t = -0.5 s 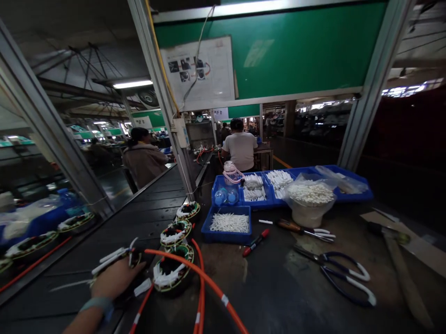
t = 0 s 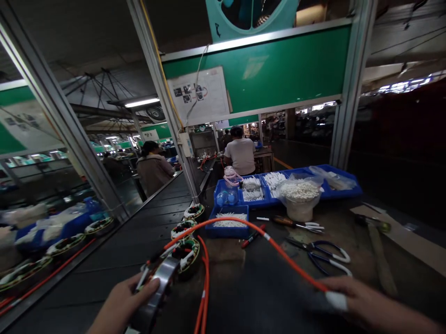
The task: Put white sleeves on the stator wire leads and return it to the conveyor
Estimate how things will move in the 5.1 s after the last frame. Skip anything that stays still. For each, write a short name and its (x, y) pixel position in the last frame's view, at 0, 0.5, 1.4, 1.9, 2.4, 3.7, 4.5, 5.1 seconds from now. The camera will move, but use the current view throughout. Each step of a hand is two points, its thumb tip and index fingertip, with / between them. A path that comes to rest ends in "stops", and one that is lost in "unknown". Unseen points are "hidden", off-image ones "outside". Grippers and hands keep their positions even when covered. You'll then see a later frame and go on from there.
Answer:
stator with orange cable and white-sleeved leads: (155, 292) (263, 293) (266, 288) (264, 283) (267, 291) (260, 291) (262, 303) (265, 289)
orange cable with black end and white connector: hidden outside outside outside outside outside outside (125, 326)
left hand: (161, 278)/(160, 283) (276, 328)/(272, 296) (272, 318)/(271, 296) (274, 321)/(273, 307) (277, 323)/(283, 309) (276, 316)/(280, 316) outside (277, 324)/(282, 305)
right hand: (328, 289)/(322, 284) (397, 225)/(380, 223) (291, 307)/(289, 304) (289, 303)/(287, 302) (289, 299)/(289, 302) (294, 320)/(278, 311) (300, 322)/(280, 312) (307, 250)/(298, 243)

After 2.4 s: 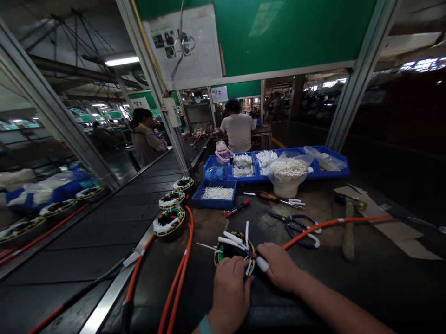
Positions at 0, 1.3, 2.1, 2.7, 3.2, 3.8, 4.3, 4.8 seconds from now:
orange cable with black end and white connector: (80, 294) (80, 294) (36, 309) (82, 277) stops
white zip tie: hidden hidden hidden hidden hidden (277, 250) (269, 304) (265, 303)
left hand: (243, 277)/(250, 267) (242, 272)/(246, 272) (73, 287)/(59, 282) (242, 278)/(248, 264) (241, 274)/(248, 269) (236, 276)/(234, 257) (229, 288)/(223, 263) (231, 285)/(231, 260)
right hand: (257, 260)/(257, 262) (258, 275)/(245, 268) (263, 277)/(247, 269) (280, 222)/(273, 216) (298, 172)/(300, 171) (301, 295)/(289, 289) outside outside

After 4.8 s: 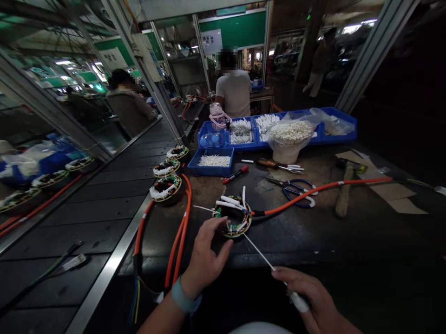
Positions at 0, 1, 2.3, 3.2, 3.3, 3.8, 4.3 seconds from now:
stator with orange cable and white-sleeved leads: (232, 217) (233, 217) (227, 208) (220, 212) (220, 213) (222, 215) (221, 221)
white zip tie: (259, 252) (244, 232) hidden hidden hidden hidden hidden
left hand: (227, 240)/(227, 220) (237, 224)/(244, 224) (236, 223)/(239, 226) (232, 232)/(230, 218) (219, 236)/(232, 217) (233, 243)/(231, 220) (216, 246)/(219, 227)
right hand: (296, 299)/(286, 291) (245, 238)/(251, 234) (235, 208)/(240, 214) (380, 185)/(367, 179) (364, 190)/(352, 183) (277, 198)/(275, 199) (243, 241)/(228, 208)

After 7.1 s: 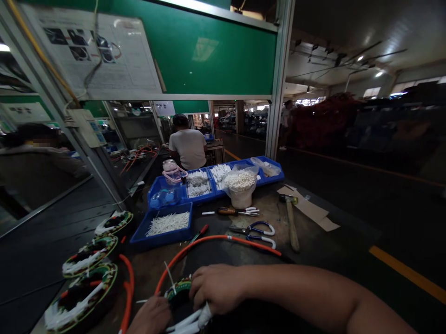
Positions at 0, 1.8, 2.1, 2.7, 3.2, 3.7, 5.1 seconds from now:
stator with orange cable and white-sleeved leads: (183, 304) (185, 326) (188, 326) (186, 331) stops
right hand: (203, 319)/(196, 314) outside (207, 333)/outside outside outside outside outside

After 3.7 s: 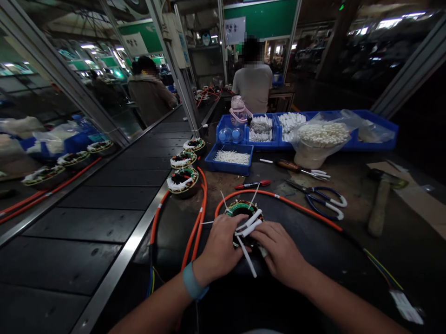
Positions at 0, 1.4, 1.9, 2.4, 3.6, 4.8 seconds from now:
short white sleeve: (266, 161) (266, 161) (266, 161) (263, 168) hidden (260, 245)
left hand: (246, 249)/(247, 219) (251, 248)/(252, 230) (247, 246)/(250, 224) (249, 247)/(250, 225) (249, 250)/(250, 219) (245, 242)/(249, 218)
right hand: (267, 249)/(247, 235) (260, 238)/(247, 237) (270, 183)/(262, 181) (272, 175)/(268, 174) (257, 241)/(248, 240) (269, 256)/(266, 251)

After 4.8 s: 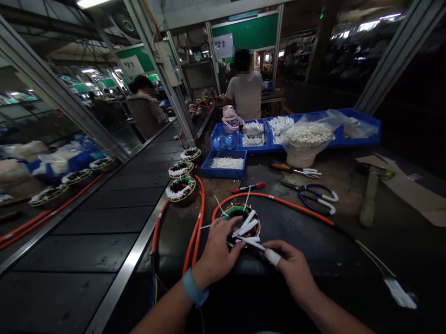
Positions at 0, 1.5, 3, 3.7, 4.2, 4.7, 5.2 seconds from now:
white zip tie: hidden hidden (282, 250) (277, 262) (267, 237) hidden hidden
left hand: (240, 242)/(243, 219) (256, 241)/(254, 230) (253, 239)/(257, 223) (254, 239)/(257, 223) (253, 239)/(263, 230) (253, 239)/(263, 230) (252, 238)/(256, 232)
right hand: (263, 253)/(261, 249) (260, 234)/(257, 233) (330, 314)/(317, 298) (313, 316)/(303, 309) (265, 245)/(271, 238) (257, 236)/(268, 234) (254, 222)/(257, 226)

